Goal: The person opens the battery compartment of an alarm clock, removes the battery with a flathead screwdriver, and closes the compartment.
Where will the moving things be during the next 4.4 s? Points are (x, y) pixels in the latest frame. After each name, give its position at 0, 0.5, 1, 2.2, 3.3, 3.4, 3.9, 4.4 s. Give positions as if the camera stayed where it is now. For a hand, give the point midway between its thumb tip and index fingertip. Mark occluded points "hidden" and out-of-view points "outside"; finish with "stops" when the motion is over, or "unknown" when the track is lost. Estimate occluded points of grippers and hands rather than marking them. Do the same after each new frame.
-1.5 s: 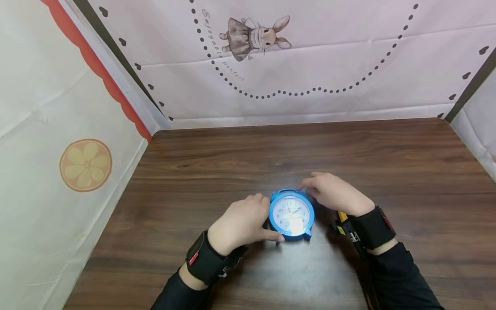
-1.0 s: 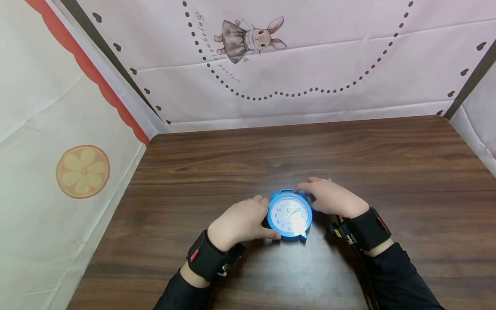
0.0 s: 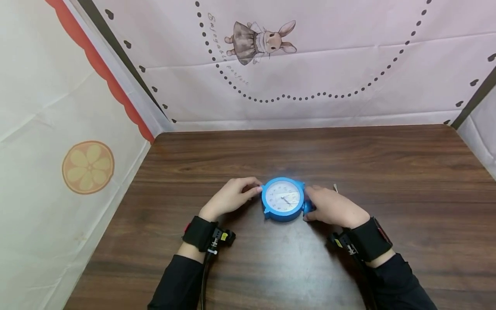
small blue battery cover: hidden hidden hidden (274, 189) (276, 203) stops
left hand: (253, 188) (252, 187) (247, 182) (250, 203) (250, 217) (250, 217) (250, 216) (252, 186)
right hand: (292, 205) (292, 205) (287, 208) (297, 180) (301, 196) (301, 196) (298, 197) (297, 193)

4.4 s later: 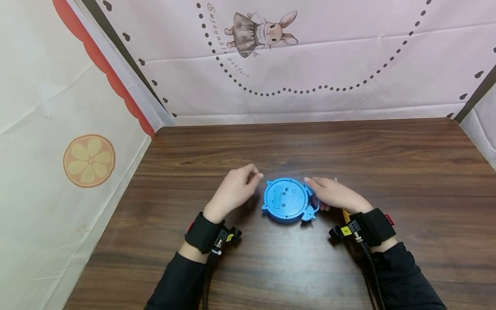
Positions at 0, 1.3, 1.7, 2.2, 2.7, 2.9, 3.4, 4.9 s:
left hand: (252, 180) (269, 194) (268, 195) (268, 197) (266, 197) (265, 196) (263, 196) (261, 194)

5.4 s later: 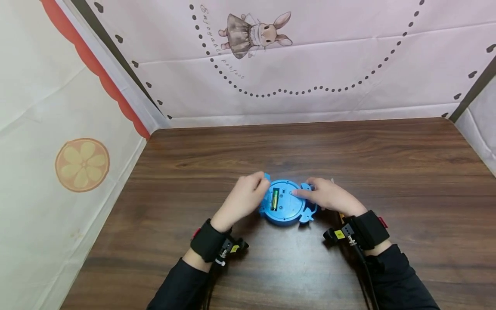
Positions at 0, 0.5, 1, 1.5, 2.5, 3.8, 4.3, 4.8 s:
small blue battery cover: (267, 183) (255, 177) (244, 179) (240, 183) stops
left hand: (254, 186) (242, 180) (232, 180) (231, 184) (227, 185) (253, 212) (250, 216) (249, 215)

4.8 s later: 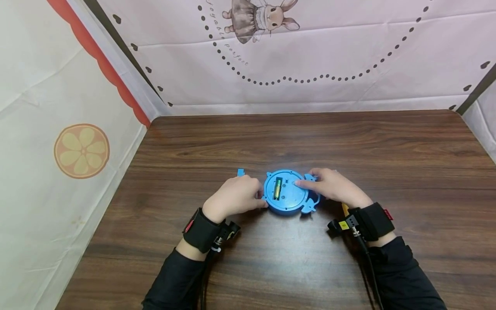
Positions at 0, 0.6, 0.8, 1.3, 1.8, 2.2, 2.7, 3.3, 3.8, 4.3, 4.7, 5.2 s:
yellow-handled screwdriver: (345, 204) (345, 204) (343, 199) (346, 195) (327, 171) (318, 155) (319, 150) (327, 141) (305, 157) (298, 160) (307, 154) (310, 156)
left hand: (251, 206) (252, 205) (252, 205) (251, 203) (251, 202) (250, 202) (252, 199) (254, 194) (254, 194) (255, 193) (256, 190) (257, 185)
right hand: (292, 179) (322, 179) (332, 193) (331, 190) (304, 169) (296, 158) (308, 141) (299, 145) (284, 164) (279, 167) (285, 161) (291, 170)

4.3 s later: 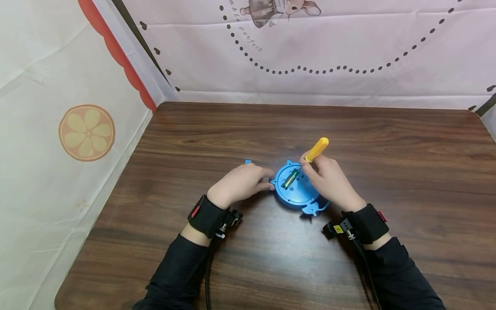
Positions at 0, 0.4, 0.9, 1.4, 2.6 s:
blue alarm clock: (298, 186) (298, 185) (300, 185) (297, 199) (301, 214)
yellow-handled screwdriver: (312, 155) (321, 149) (325, 151) (329, 180) (352, 190)
green and black battery: (291, 179) (290, 178) (293, 178) (297, 190) (300, 206)
left hand: (264, 187) (265, 183) (266, 179) (271, 179) (304, 250)
right hand: (290, 161) (297, 155) (303, 165) (304, 195) (326, 188)

